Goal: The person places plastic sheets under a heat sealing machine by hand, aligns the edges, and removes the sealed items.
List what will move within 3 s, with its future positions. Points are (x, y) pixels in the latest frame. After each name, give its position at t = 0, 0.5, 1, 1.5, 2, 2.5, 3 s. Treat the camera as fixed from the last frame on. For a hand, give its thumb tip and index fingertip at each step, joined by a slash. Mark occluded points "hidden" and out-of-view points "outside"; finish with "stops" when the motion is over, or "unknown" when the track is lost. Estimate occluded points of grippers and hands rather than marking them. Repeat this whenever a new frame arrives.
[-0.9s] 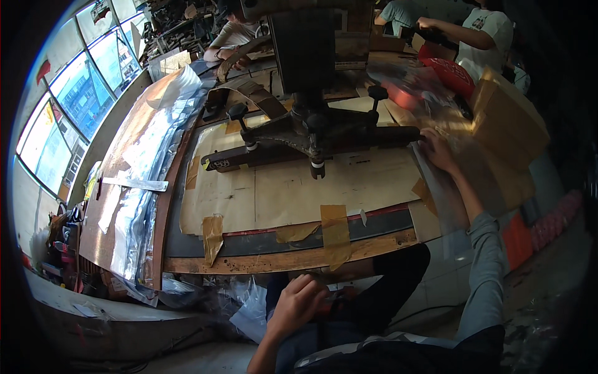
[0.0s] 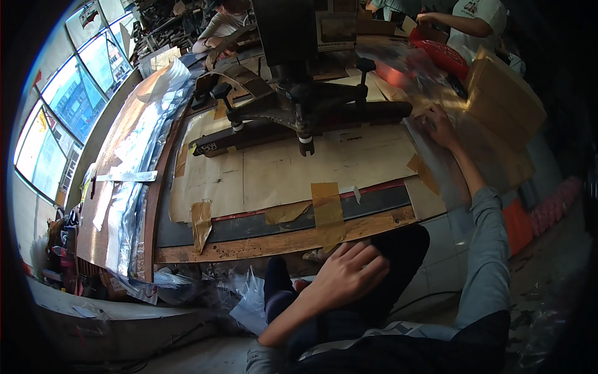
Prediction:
clear plastic sheet: (447, 178) (470, 165) (558, 216) (325, 238) (307, 245) (308, 231) (314, 227)
left hand: (382, 271)/(383, 261) (426, 170)/(428, 147) (433, 171)/(435, 150) (301, 238)/(264, 195) (253, 245)/(253, 227) (263, 235)/(254, 209) (278, 234)/(266, 202)
right hand: (426, 121)/(422, 114) (493, 126)/(497, 125) unknown

